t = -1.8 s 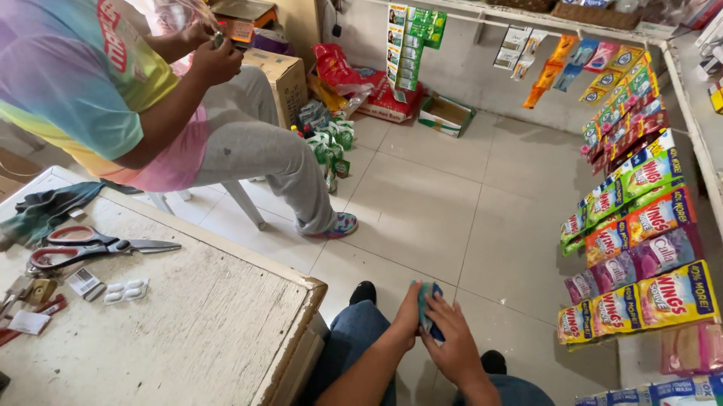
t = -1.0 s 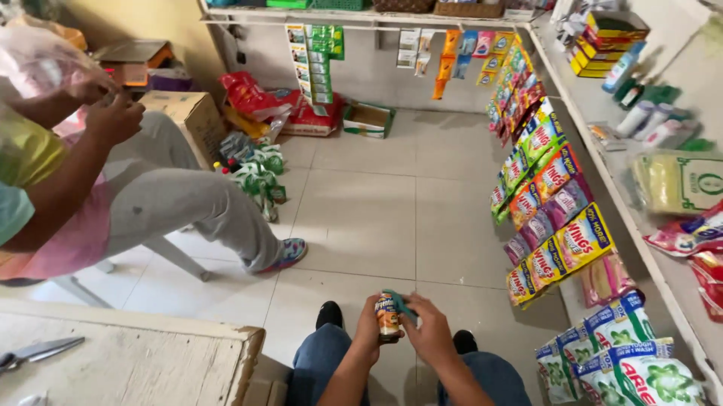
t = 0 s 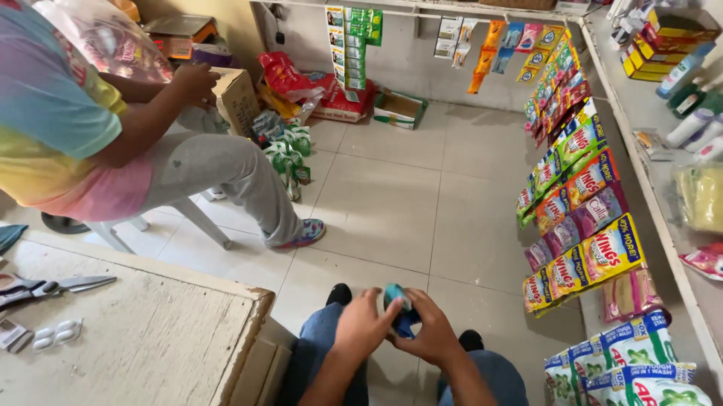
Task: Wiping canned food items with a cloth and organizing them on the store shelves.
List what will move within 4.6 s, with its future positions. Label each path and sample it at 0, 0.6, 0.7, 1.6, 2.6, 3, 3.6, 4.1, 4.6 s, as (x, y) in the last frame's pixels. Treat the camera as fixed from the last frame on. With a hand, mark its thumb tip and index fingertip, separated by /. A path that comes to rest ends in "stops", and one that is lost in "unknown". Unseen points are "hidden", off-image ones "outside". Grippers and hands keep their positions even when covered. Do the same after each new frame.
left hand: (394, 295)/(390, 302) (401, 291)/(380, 271) (392, 291)/(403, 294) (391, 290)/(405, 292) (387, 287)/(402, 282) (389, 293)/(417, 295) (389, 292)/(417, 298) (385, 288)/(413, 297) (380, 287)/(408, 294)
right hand: (389, 335)/(401, 291) (392, 334)/(405, 292) (399, 333)/(402, 299) (405, 331)/(403, 313) (411, 325)/(408, 306) (413, 332)/(410, 319) (415, 328)/(412, 320) (407, 333)/(418, 334) (410, 338)/(408, 315)

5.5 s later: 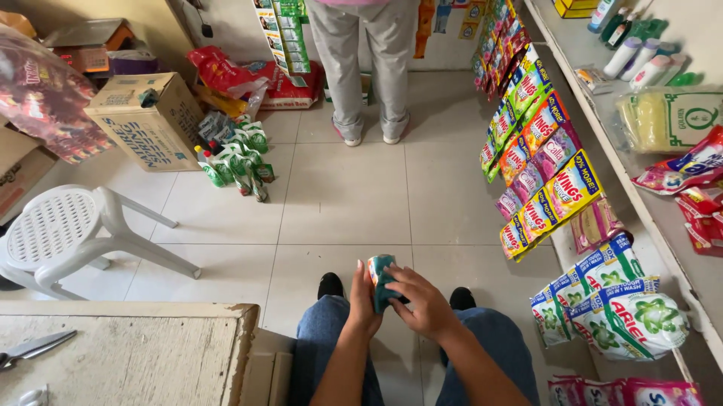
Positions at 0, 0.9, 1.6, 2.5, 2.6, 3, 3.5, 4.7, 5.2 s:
orange Argentina food can: (376, 279) (381, 280) (378, 267) (437, 196) (451, 172) (591, 131) outside outside hidden
teal and blue cloth: (384, 282) (387, 285) (386, 275) (453, 188) (466, 185) (613, 152) outside outside outside
left hand: (357, 264)/(388, 261) (368, 267)/(391, 265) (368, 258)/(389, 257) (428, 182)/(438, 186) (447, 161)/(446, 160) (604, 123)/(585, 119) outside outside outside
right hand: (390, 302)/(387, 283) (393, 304)/(390, 269) (393, 291)/(386, 264) (461, 216)/(465, 178) (478, 212)/(481, 179) (619, 194)/(641, 125) outside outside outside

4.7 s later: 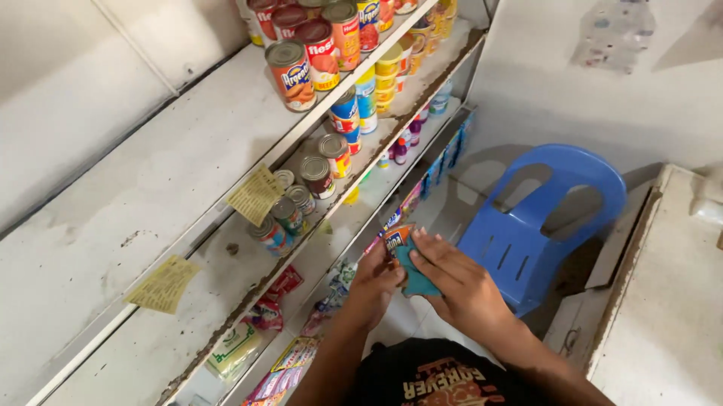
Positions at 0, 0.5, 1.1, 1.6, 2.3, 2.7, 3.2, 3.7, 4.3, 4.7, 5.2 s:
orange Argentina food can: (401, 248) hidden hidden (434, 284) (441, 281) (433, 255) hidden hidden hidden hidden hidden
teal and blue cloth: (416, 272) (448, 278) (435, 261) (447, 267) (448, 260) (448, 259) (439, 260) (429, 255) (445, 258) (441, 253) (434, 255)
left hand: (402, 272)/(408, 231) (442, 275)/(459, 250) (409, 241)/(442, 231) (413, 250)/(443, 235) (426, 252)/(446, 232) (421, 249)/(439, 228) (415, 249)/(425, 228) (417, 258)/(421, 238) (417, 258)/(432, 238) (414, 250)/(434, 230) (414, 254)/(423, 227)
right hand: (424, 291)/(413, 245) (432, 315)/(456, 240) (448, 310)/(447, 259) (450, 320)/(453, 257) (453, 306)/(457, 255) (470, 297)/(464, 260) (456, 323)/(453, 263) (449, 297)/(456, 256) (459, 297)/(456, 260) (451, 307)/(451, 258) (455, 293)/(445, 259)

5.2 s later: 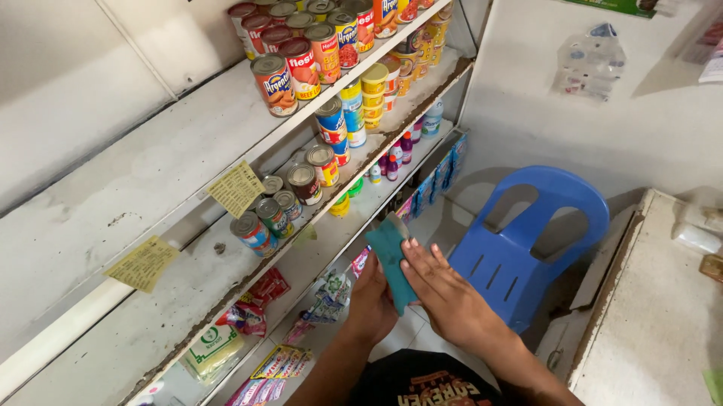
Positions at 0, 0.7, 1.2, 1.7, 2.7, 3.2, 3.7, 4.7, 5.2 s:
orange Argentina food can: hidden hidden (502, 297) (476, 292) (428, 283) (442, 290) (524, 292) (297, 309) (308, 326)
teal and blue cloth: (393, 262) (459, 280) (534, 303) (553, 312) (431, 260) (464, 272) (520, 308) (289, 354) (292, 319)
left hand: (379, 263)/(390, 239) (434, 268)/(450, 248) (513, 308)/(521, 267) (535, 355)/(542, 332) (418, 267)/(438, 249) (433, 260)/(455, 246) (506, 272)/(542, 288) (272, 314)/(298, 296) (275, 306)/(295, 283)
right hand: (414, 299)/(402, 265) (477, 308)/(465, 268) (497, 373)/(549, 282) (536, 350)/(556, 323) (431, 311)/(445, 254) (466, 323)/(469, 272) (522, 360)/(530, 308) (328, 369)/(289, 350) (327, 344)/(294, 312)

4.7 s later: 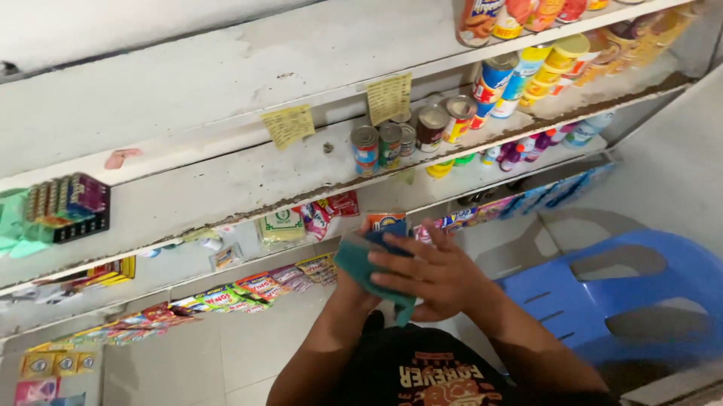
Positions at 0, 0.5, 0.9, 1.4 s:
orange Argentina food can: (385, 233) (388, 254) (405, 224) (383, 216)
teal and blue cloth: (374, 267) (394, 240) (389, 253) (383, 241)
left hand: (363, 224)/(393, 223) (369, 219)/(397, 211) (385, 207)/(408, 196) (359, 200)/(389, 198)
right hand: (398, 302)/(377, 264) (410, 281)/(400, 236) (410, 283)/(399, 245) (407, 278)/(394, 246)

